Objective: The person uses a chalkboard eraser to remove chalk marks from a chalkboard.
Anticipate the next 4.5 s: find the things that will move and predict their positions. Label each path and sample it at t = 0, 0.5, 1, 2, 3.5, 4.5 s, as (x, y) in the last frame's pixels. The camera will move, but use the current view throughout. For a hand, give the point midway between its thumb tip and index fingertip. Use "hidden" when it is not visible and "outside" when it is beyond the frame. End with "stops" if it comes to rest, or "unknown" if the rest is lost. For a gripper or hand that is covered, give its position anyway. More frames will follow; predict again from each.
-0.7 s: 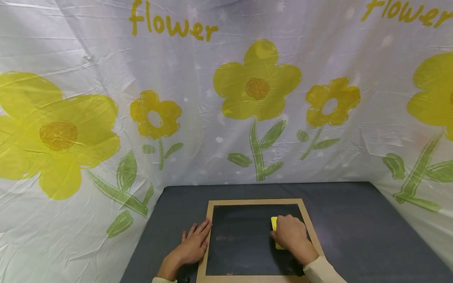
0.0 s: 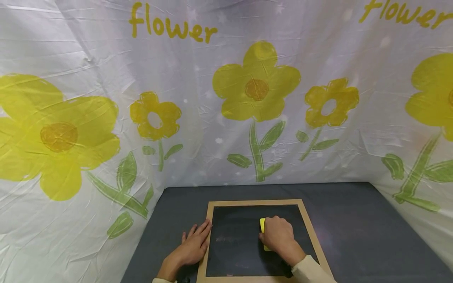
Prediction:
yellow chalkboard eraser: (268, 235) (257, 236) (241, 238) (222, 240) (226, 241) (245, 238)
right hand: (260, 232) (250, 234) (234, 236) (213, 237) (217, 236) (237, 234)

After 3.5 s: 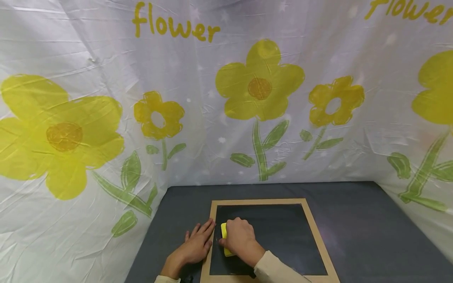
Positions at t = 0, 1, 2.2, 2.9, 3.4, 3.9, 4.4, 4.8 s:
yellow chalkboard eraser: (229, 240) (248, 238) (277, 236) (299, 235) (307, 235) (307, 235) (301, 235) (296, 234)
right hand: (221, 235) (241, 234) (269, 233) (291, 232) (300, 232) (299, 232) (293, 232) (287, 231)

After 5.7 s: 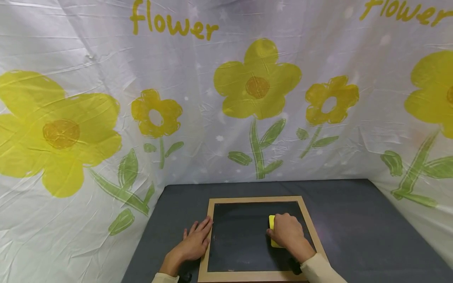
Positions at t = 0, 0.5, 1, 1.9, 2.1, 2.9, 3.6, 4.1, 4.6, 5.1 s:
yellow chalkboard eraser: (277, 231) (269, 232) (259, 232) (245, 233) (241, 234) (235, 234) (231, 234) (227, 235) (228, 235) (232, 234)
right hand: (268, 228) (260, 228) (251, 228) (237, 229) (233, 230) (227, 231) (223, 230) (219, 230) (219, 231) (224, 230)

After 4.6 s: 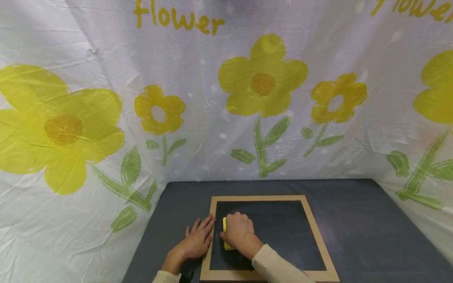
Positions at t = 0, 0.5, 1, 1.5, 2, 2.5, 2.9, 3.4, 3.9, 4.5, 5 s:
yellow chalkboard eraser: (230, 233) (235, 232) (244, 232) (254, 231) (269, 230) (287, 229) (298, 230) (306, 230) stops
right hand: (222, 229) (226, 228) (236, 228) (247, 227) (261, 226) (278, 226) (290, 226) (298, 226) stops

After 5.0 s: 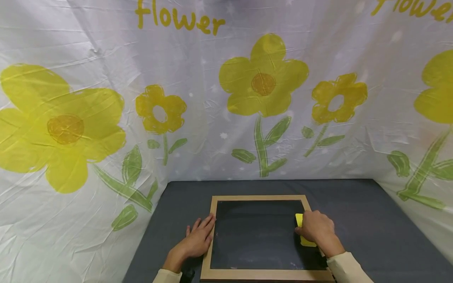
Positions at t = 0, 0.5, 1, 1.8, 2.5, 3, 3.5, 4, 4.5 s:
yellow chalkboard eraser: (305, 230) (302, 230) (291, 231) (274, 231) (264, 230) (255, 231) (243, 232) (232, 232) (228, 232)
right hand: (296, 227) (292, 227) (282, 228) (265, 227) (256, 228) (247, 228) (235, 230) (225, 231) (222, 234)

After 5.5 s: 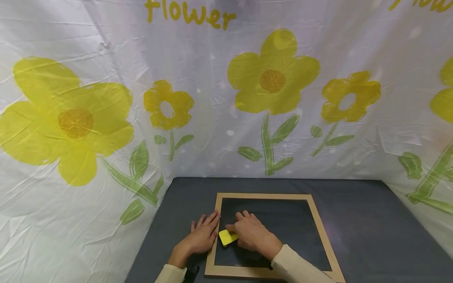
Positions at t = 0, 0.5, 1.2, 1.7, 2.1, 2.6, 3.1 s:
yellow chalkboard eraser: (236, 233) (246, 241) (282, 198) (334, 201) (343, 221) (338, 229) (339, 229)
right hand: (228, 233) (238, 239) (277, 200) (329, 197) (337, 219) (333, 229) (339, 216)

